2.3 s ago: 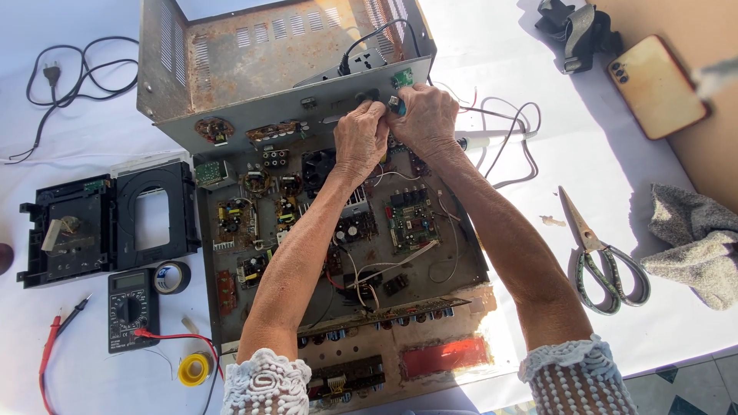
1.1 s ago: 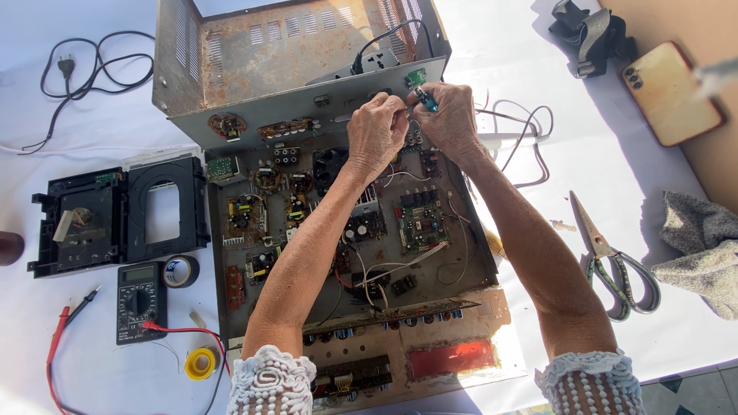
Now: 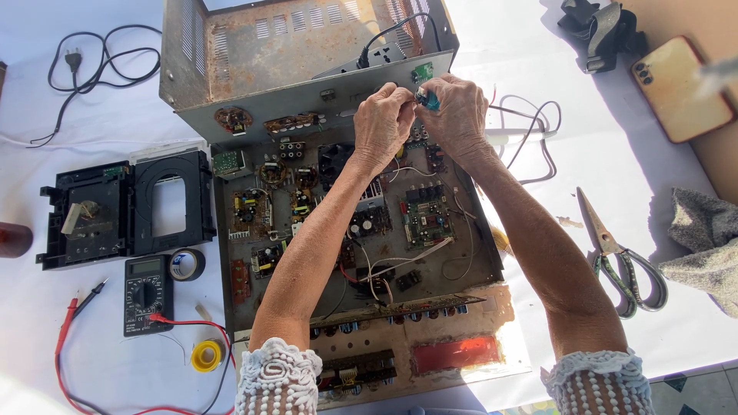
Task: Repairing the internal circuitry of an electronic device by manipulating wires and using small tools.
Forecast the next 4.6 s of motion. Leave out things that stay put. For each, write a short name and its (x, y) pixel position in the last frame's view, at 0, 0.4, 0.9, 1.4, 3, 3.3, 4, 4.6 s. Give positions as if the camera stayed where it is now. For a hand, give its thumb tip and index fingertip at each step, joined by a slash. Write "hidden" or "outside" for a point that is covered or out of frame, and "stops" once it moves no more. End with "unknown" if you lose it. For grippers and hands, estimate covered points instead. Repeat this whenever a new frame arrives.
blue lighter: (429, 100) (423, 107) (423, 110) (418, 111) hidden hidden (564, 159) (398, 100)
left hand: (413, 104)/(413, 104) (407, 107)/(407, 109) (402, 105)/(403, 111) (398, 111)/(401, 115) (404, 99)/(403, 105) (404, 98)/(405, 102) (389, 100)/(392, 99) (374, 99)/(378, 102)

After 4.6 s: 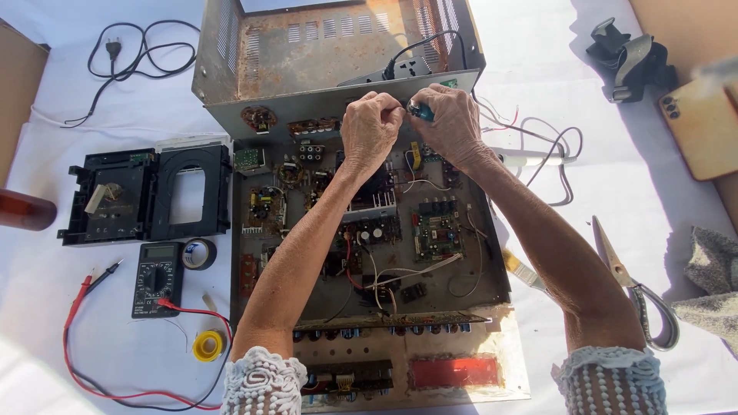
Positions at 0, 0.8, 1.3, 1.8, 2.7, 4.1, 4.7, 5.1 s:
blue lighter: (422, 112) (418, 119) (423, 127) (410, 139) (380, 127) (381, 136) (389, 131) (391, 128)
left hand: (398, 109)/(402, 113) (400, 115)/(405, 113) (410, 108)/(413, 110) (421, 118)/(413, 112) (391, 102)/(391, 96) (391, 141)/(388, 124) (403, 127)/(391, 134) (402, 132)/(390, 133)
right hand: (405, 114)/(409, 110) (420, 126)/(408, 112) (412, 126)/(419, 110) stops

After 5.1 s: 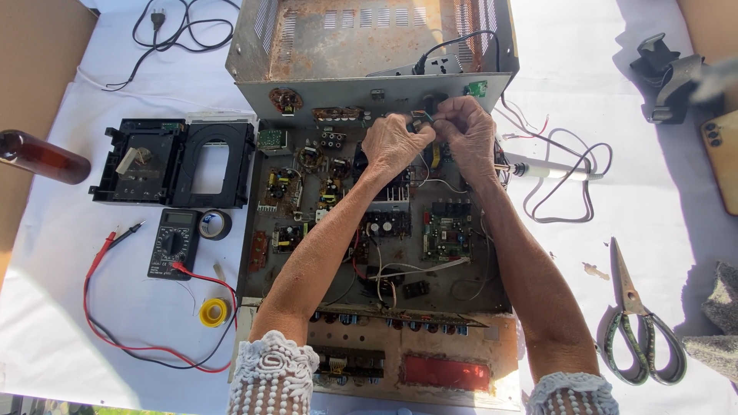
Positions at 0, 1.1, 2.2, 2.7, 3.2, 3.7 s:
blue lighter: (414, 124) (413, 125) (417, 126) (399, 124) (395, 127) (418, 142)
short thin wire: (428, 114) (429, 114) (433, 114) (426, 115) (432, 116) (444, 121)
left hand: (425, 130)/(412, 129) (419, 133)/(412, 128) (424, 135)/(415, 130) (407, 139)/(400, 119) (405, 139)/(405, 125) (425, 150)/(431, 130)
right hand: (434, 121)/(440, 109) (433, 122)/(441, 105) (431, 120)/(442, 105) (433, 125)/(442, 106) (445, 121)/(445, 103) (474, 124)/(469, 108)

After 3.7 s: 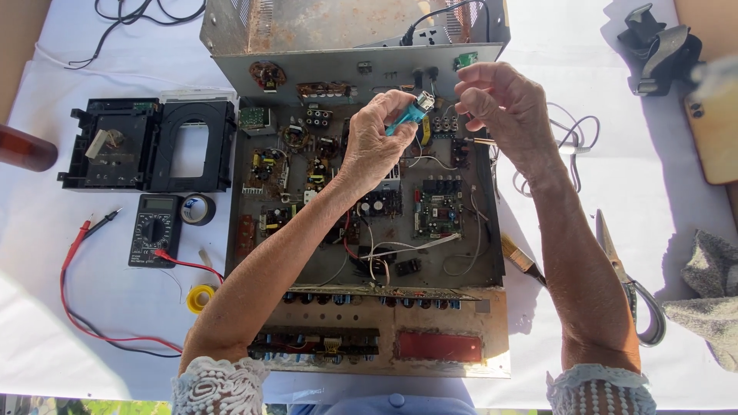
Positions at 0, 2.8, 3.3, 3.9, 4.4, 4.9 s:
blue lighter: (407, 116) (521, 350) stops
left hand: (415, 125)/(420, 104) (610, 149)/(544, 196) (437, 89)/(437, 103) (440, 94)/(441, 87) (448, 100)/(449, 94) (436, 100)/(439, 111)

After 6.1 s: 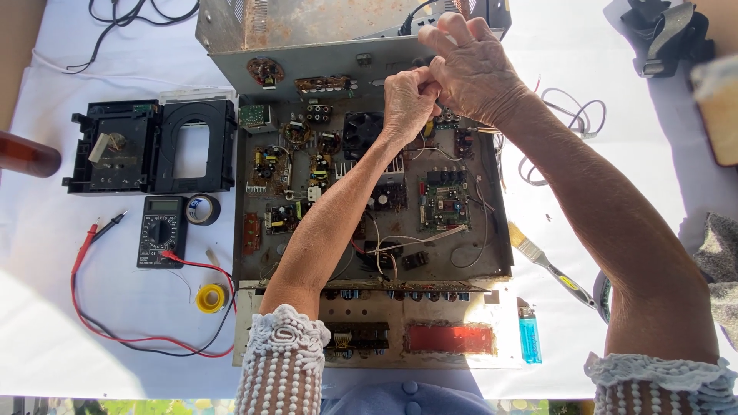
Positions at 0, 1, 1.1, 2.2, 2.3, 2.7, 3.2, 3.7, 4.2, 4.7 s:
right hand: (442, 87)/(447, 79) (442, 76)/(434, 66) (441, 80)/(440, 71) (461, 78)/(466, 75) (458, 77)/(462, 76) (437, 74)/(449, 78) (462, 78)/(460, 74) (456, 84)/(458, 79) (452, 87)/(457, 76) (458, 85)/(459, 79)

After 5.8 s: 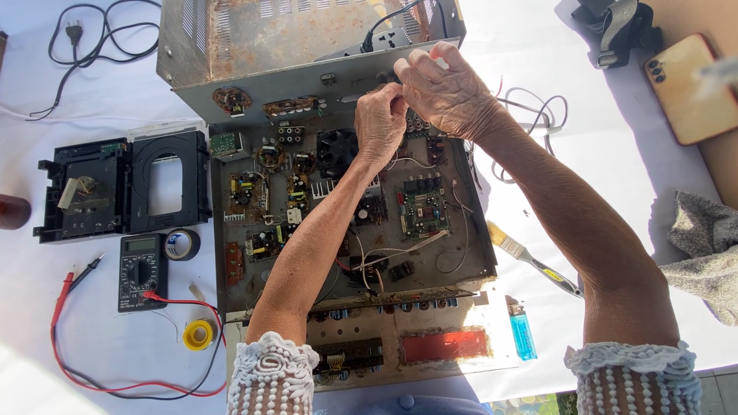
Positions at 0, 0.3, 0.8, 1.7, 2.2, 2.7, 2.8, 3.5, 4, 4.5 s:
blue lighter: (521, 332) (521, 332) (521, 332) (521, 332) (521, 332) (521, 332) (521, 332) (530, 327) (482, 132) hidden
right hand: (411, 79)/(403, 80) (421, 89)/(419, 82) (421, 70)/(420, 67) (423, 85)/(428, 94) (418, 86)/(422, 87) (431, 90)/(437, 83) (450, 118)/(457, 104) (528, 338)/(532, 317) (478, 134)/(473, 120) (420, 82)/(423, 82)

